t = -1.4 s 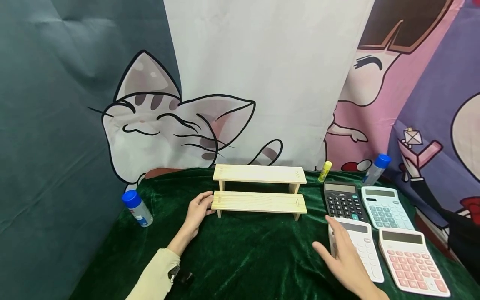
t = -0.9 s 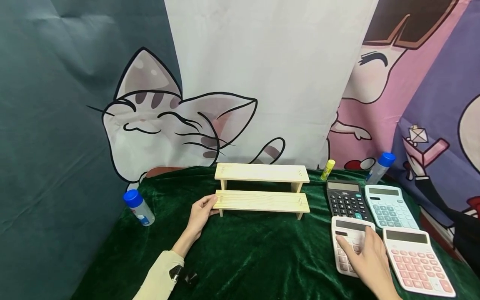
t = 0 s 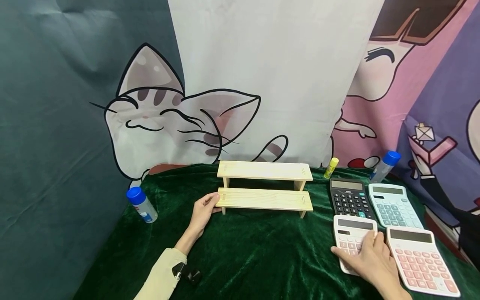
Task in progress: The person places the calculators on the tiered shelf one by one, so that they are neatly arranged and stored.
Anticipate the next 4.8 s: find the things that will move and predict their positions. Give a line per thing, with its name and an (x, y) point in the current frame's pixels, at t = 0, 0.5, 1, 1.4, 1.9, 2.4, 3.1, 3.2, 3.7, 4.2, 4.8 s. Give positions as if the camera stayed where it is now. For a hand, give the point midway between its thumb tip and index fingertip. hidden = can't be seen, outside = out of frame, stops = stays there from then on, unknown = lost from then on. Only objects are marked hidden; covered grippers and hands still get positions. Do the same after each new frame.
white calculator with pale pink keys: (359, 246) (355, 245) (346, 237) (329, 223) (294, 198) (259, 172) (250, 166) stops
right hand: (355, 243) (353, 239) (343, 229) (323, 216) (289, 194) (253, 170) (241, 164) (240, 164) (250, 171) (259, 179) (254, 182)

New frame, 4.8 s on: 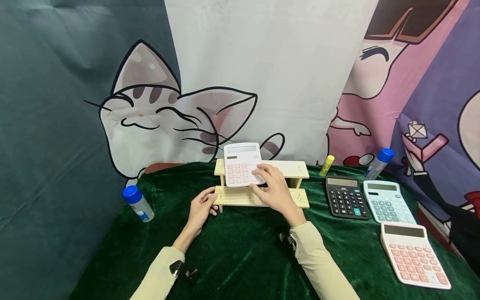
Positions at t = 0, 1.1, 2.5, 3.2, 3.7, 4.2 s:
right hand: (251, 180) (247, 180) (333, 187) (390, 207) (422, 238) (412, 252)

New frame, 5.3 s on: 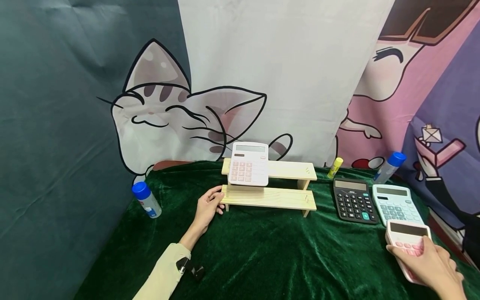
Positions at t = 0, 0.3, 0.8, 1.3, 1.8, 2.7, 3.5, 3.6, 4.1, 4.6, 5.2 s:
pink calculator: (416, 253) (410, 245) (384, 227) (347, 203) (315, 175) (293, 164) (295, 164) (295, 164) (293, 164) (289, 165) (288, 165)
right hand: (412, 247) (405, 238) (381, 216) (340, 197) (308, 173) (287, 165) (309, 176) (309, 177) (306, 178) (300, 181) (299, 183)

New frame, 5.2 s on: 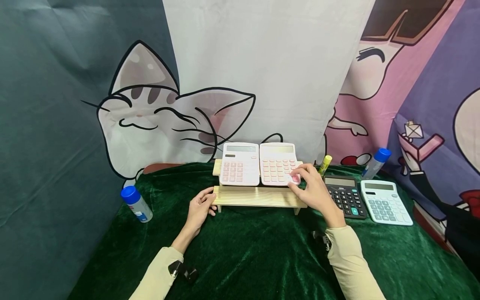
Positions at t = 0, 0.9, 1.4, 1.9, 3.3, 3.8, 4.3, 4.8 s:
black calculator: (345, 197) (345, 197) (345, 197) (345, 197) (344, 197) (344, 190) (348, 177) (345, 168)
right hand: (290, 181) (290, 181) (309, 172) (337, 180) (343, 200) (342, 193) (350, 180) (345, 172)

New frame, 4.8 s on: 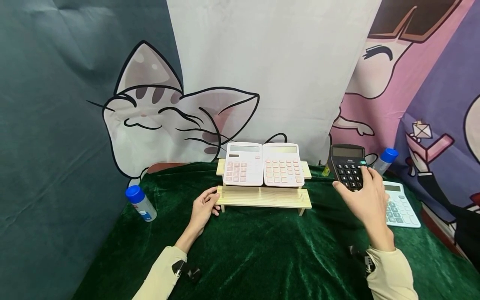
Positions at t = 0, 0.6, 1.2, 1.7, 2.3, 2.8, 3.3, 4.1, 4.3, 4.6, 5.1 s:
black calculator: (350, 170) (315, 174) (264, 203) (255, 215) (261, 209) (257, 207) (252, 206) (243, 204) (242, 198) stops
right hand: (351, 173) (314, 181) (264, 214) (255, 224) (259, 216) (261, 217) (261, 216) (253, 215) (251, 213) stops

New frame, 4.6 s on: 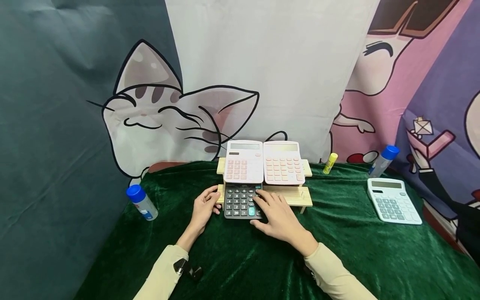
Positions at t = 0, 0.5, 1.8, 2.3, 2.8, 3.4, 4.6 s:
light blue calculator: (394, 201) (394, 201) (394, 201) (394, 201) (394, 201) (393, 201) (394, 182)
right hand: (251, 210) (254, 208) (267, 204) (333, 187) (395, 191) (397, 207) (396, 190)

